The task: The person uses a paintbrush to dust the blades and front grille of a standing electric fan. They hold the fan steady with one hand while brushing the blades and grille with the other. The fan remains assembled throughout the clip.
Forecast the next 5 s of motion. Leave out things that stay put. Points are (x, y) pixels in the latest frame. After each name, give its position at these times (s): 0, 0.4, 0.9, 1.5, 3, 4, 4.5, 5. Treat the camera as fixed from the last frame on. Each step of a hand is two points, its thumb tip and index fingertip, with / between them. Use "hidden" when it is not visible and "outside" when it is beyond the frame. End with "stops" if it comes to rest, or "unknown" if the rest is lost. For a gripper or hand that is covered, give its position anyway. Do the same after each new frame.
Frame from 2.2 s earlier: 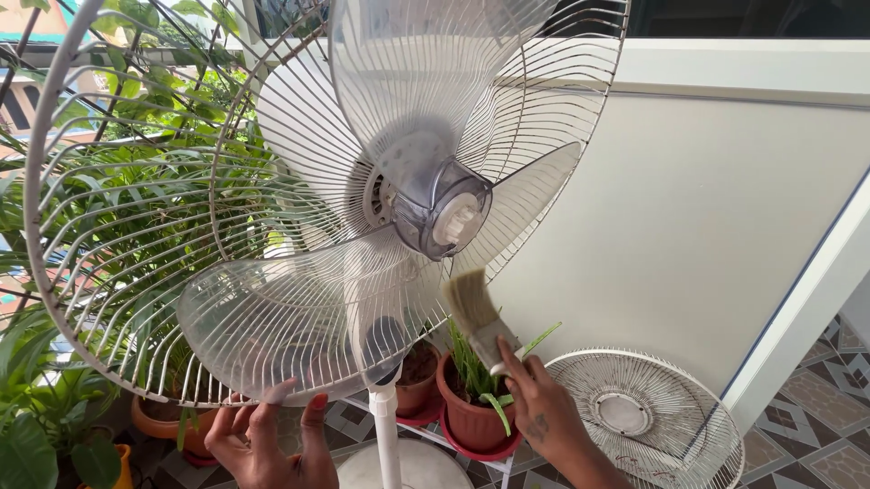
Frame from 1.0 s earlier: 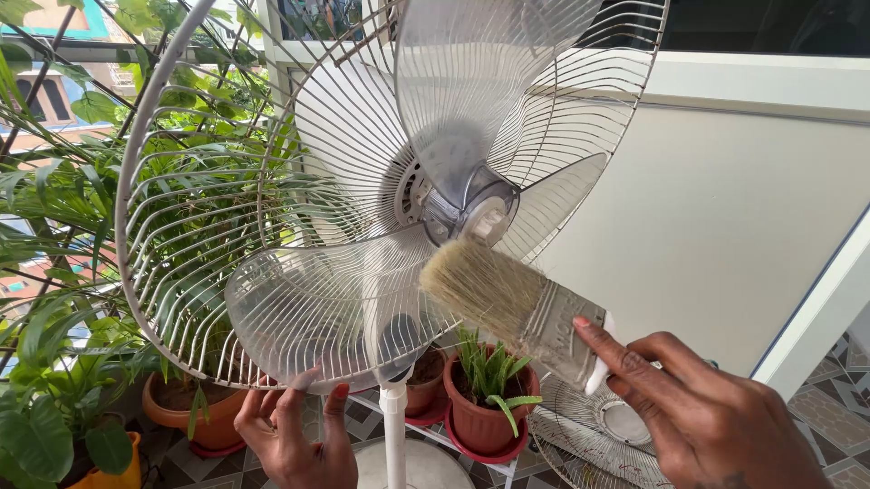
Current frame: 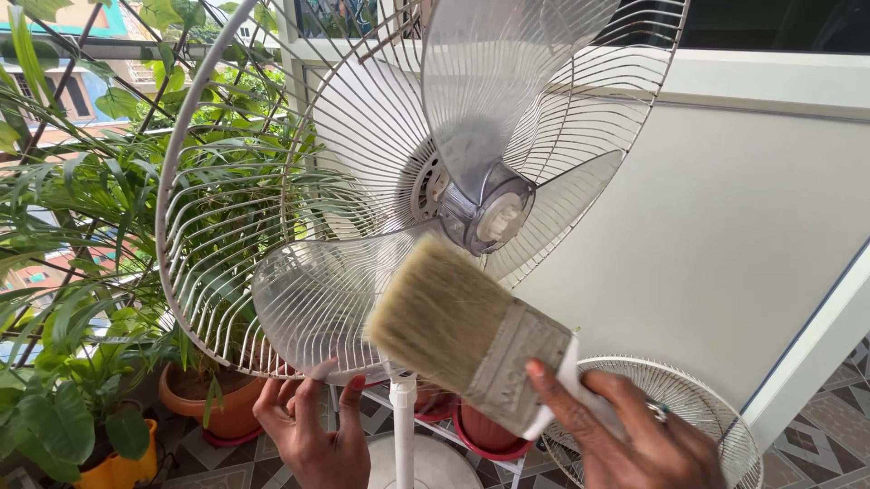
paintbrush with white handle: (510, 364) (491, 330) (491, 415) (408, 335) (467, 329) (411, 354) (496, 374) (500, 339)
left hand: (355, 384)/(329, 363) (359, 384)/(333, 365) (354, 386)/(335, 366) (342, 391)/(299, 364) (354, 403)/(299, 360) (347, 395)/(296, 363) (349, 396)/(327, 354) (344, 389)/(313, 362)
right hand: (594, 420)/(544, 373) (559, 394)/(507, 333) (560, 449)/(509, 419) (468, 381)/(433, 336) (498, 379)/(492, 328) (462, 407)/(439, 369) (533, 412)/(510, 381) (523, 378)/(511, 370)

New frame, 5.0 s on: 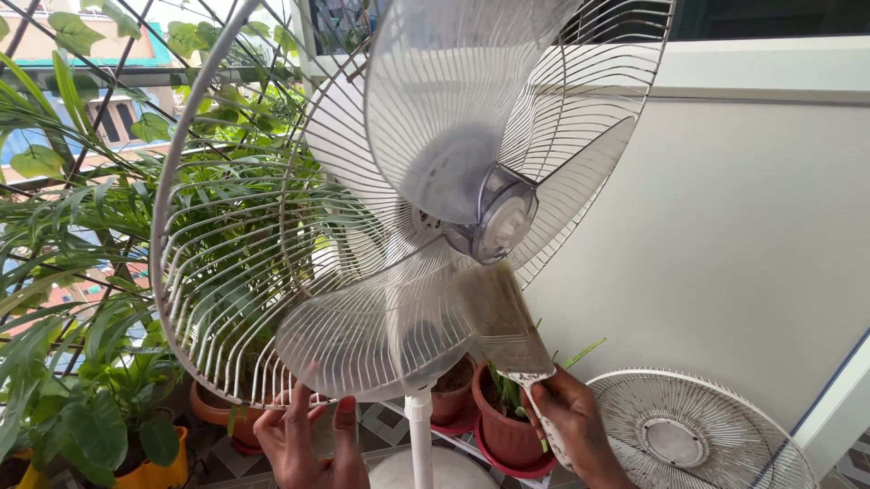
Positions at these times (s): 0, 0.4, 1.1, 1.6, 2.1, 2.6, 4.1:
paintbrush with white handle: (513, 350) (487, 381) (479, 337) (481, 332) (484, 330) (503, 380) (403, 409)
left hand: (347, 402)/(317, 374) (333, 399)/(303, 377) (351, 397)/(326, 376) (347, 398)/(294, 373) (344, 397)/(282, 372) (345, 399)/(283, 374) (354, 413)/(272, 386)
right hand: (537, 391)/(524, 383) (509, 412)/(505, 382) (514, 389)/(495, 331) (521, 393)/(500, 327) (522, 391)/(498, 327) (545, 435)/(517, 369) (443, 455)/(423, 412)

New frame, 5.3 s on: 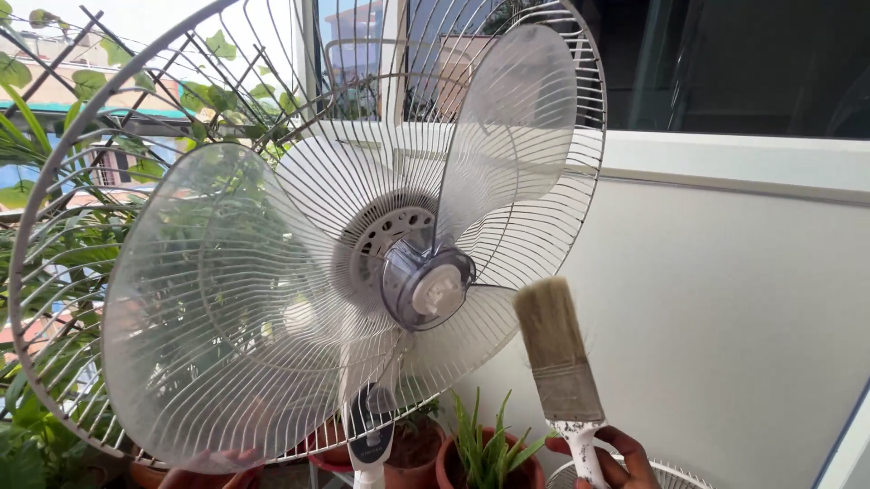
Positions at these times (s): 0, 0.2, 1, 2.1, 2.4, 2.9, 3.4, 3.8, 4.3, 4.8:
paintbrush with white handle: (565, 388) (576, 374) (512, 426) (445, 395) (448, 402) (464, 427) (585, 437) (521, 389) (579, 400) (569, 329)
white standing fan with clear blades: (421, 274) (423, 273) (407, 276) (412, 271) (409, 277) (407, 281) (401, 281) (403, 283) (410, 280) (415, 279)
right hand: (580, 469)/(592, 424) (584, 459)/(593, 417) outside/(543, 448) (480, 442)/(464, 435) (478, 450)/(463, 439) (497, 472)/(485, 464) outside/(611, 465) (529, 464)/(546, 416) (593, 478)/(604, 422) (580, 401)/(596, 363)

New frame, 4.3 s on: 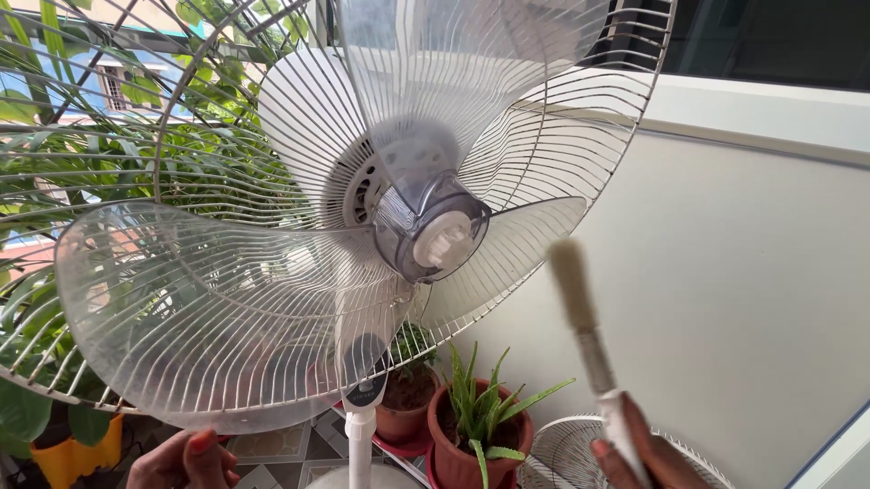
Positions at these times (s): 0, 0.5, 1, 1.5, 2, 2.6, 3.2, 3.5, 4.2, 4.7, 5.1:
paintbrush with white handle: (595, 361) (594, 287) (517, 361) (519, 355) (477, 328) (506, 342) (493, 326) (479, 333) (461, 360) (466, 370) (482, 363)
white standing fan with clear blades: (421, 224) (427, 223) (433, 221) (408, 219) (402, 219) (409, 218) stops
left hand: (219, 419)/(224, 432) (235, 419)/(213, 417) (239, 394)/(194, 390) (229, 386)/(170, 365) (262, 394)/(173, 368) (279, 390)/(174, 368) (296, 386)/(197, 363) (296, 387)/(205, 363) (309, 390)/(261, 373) (301, 387)/(265, 373) (301, 386)/(266, 377)
right hand: (602, 441)/(620, 386) (598, 364)/(620, 325) (552, 419)/(553, 377) (553, 421)/(560, 381) (499, 384)/(494, 361) (530, 396)/(534, 379) (514, 414)/(522, 378) (499, 402)/(500, 364) (491, 439)/(481, 394) (496, 446)/(490, 424) (532, 434)/(511, 420)

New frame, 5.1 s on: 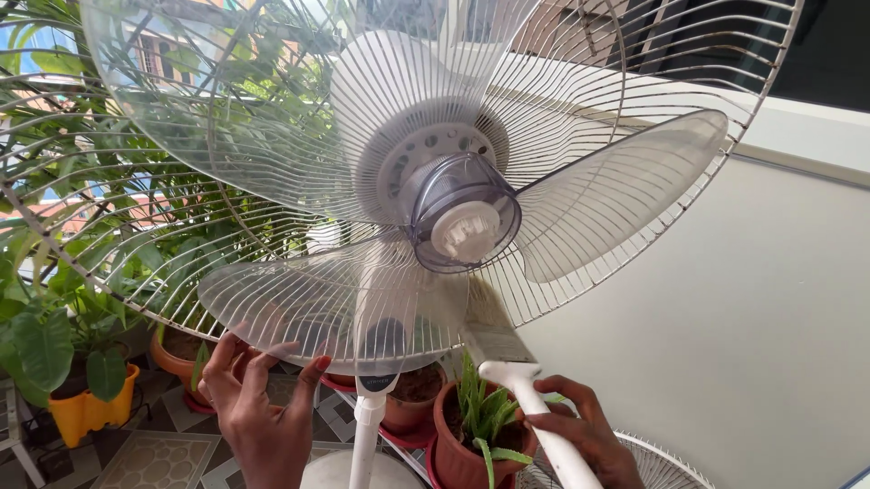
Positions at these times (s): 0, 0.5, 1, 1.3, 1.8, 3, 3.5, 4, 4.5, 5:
paintbrush with white handle: (507, 361) (502, 347) (487, 389) (487, 469) (574, 401) (545, 340) (515, 353) (561, 430) (647, 399) (643, 346)
white standing fan with clear blades: (454, 208) (457, 205) (462, 208) (462, 207) (457, 207) (458, 206) (472, 200) (445, 204) (432, 202) (447, 207)
left hand: (326, 361)/(293, 348) (297, 359)/(270, 353) (304, 360)/(233, 355) (386, 372)/(323, 337) (397, 376)/(340, 338) (339, 371)/(315, 349) (353, 368)/(319, 359) (311, 334)/(245, 313) (299, 326)/(244, 301) (303, 335)/(241, 309)
right hand: (552, 440)/(531, 423) (505, 426)/(515, 421) (496, 455)/(493, 447) (508, 480)/(512, 475) (444, 384)/(512, 406) (546, 418)/(567, 413) (522, 401)/(534, 396) (563, 454)/(581, 456) (584, 424)/(607, 435) (620, 419)/(646, 433)

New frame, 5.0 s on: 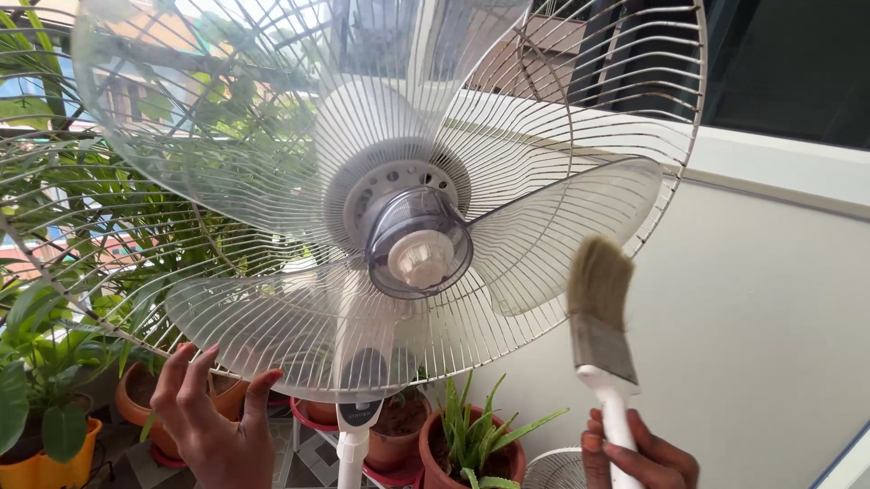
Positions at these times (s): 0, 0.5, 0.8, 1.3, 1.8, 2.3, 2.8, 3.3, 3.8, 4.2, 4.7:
paintbrush with white handle: (606, 360) (592, 397) (694, 300) (632, 361) (546, 334) (536, 353) (516, 350) (521, 399) (698, 246) (622, 248) (650, 203)
white standing fan with clear blades: (413, 238) (419, 240) (420, 239) (422, 245) (434, 240) (427, 247) (427, 243) (433, 247) (429, 248) stops
left hand: (276, 372)/(212, 350) (272, 376)/(207, 354) (270, 377)/(203, 354) (242, 380)/(129, 358) (309, 378)/(276, 372) (277, 378)/(245, 366) (278, 376)/(243, 362) (278, 380)/(234, 358) (285, 403)/(217, 349) (273, 395)/(210, 357) (252, 386)/(232, 369)
right hand: (591, 434)/(615, 445) (604, 457)/(627, 465) (681, 406)/(715, 419) (636, 397)/(657, 406) (554, 395)/(562, 395) (557, 422)/(553, 424) (533, 426)/(521, 402) (530, 464)/(521, 436) (712, 399)/(785, 410) (658, 284)/(697, 282) (711, 220)/(758, 222)

